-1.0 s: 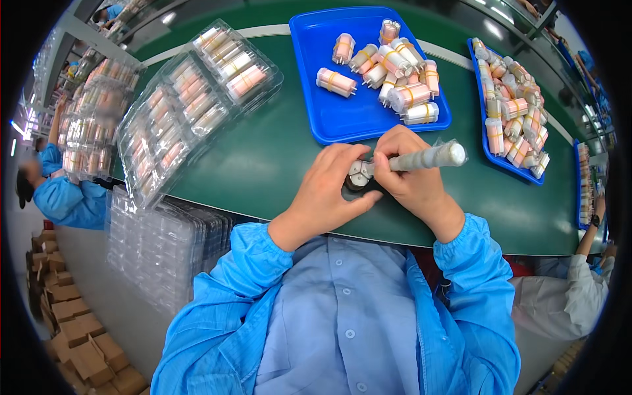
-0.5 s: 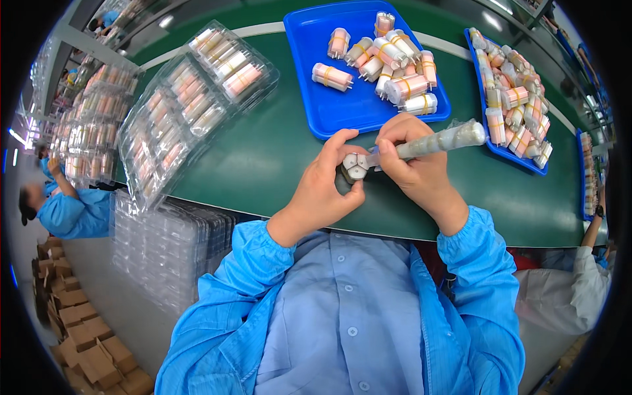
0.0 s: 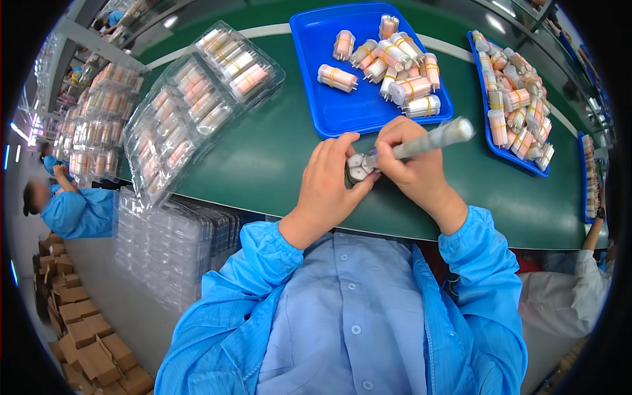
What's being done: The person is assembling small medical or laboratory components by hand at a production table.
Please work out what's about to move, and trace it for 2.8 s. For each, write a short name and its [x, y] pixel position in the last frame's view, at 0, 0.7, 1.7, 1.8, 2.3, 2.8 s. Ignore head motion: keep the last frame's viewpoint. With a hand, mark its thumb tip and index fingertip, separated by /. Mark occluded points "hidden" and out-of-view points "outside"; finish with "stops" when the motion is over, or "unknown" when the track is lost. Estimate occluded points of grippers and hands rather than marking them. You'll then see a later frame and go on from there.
gray tape-wrapped hand tool: [423, 144] [418, 147] [444, 123] [444, 116] [453, 141] [427, 143]
rubber-banded bundle of small tubes: [358, 169] [358, 168] [257, 136] stops
rubber-banded bundle of small tubes: [338, 78] [338, 78] [338, 78] [350, 81] [368, 161] [374, 164]
left hand: [356, 174]/[353, 132] [363, 182]/[356, 140] [331, 98]/[346, 73] [339, 89]/[352, 70] [363, 178]/[364, 146] [374, 179]/[369, 152]
right hand: [377, 145]/[386, 147] [374, 146]/[383, 148] [402, 117]/[403, 123] [401, 117]/[402, 122] [402, 129]/[407, 132] [381, 139]/[394, 144]

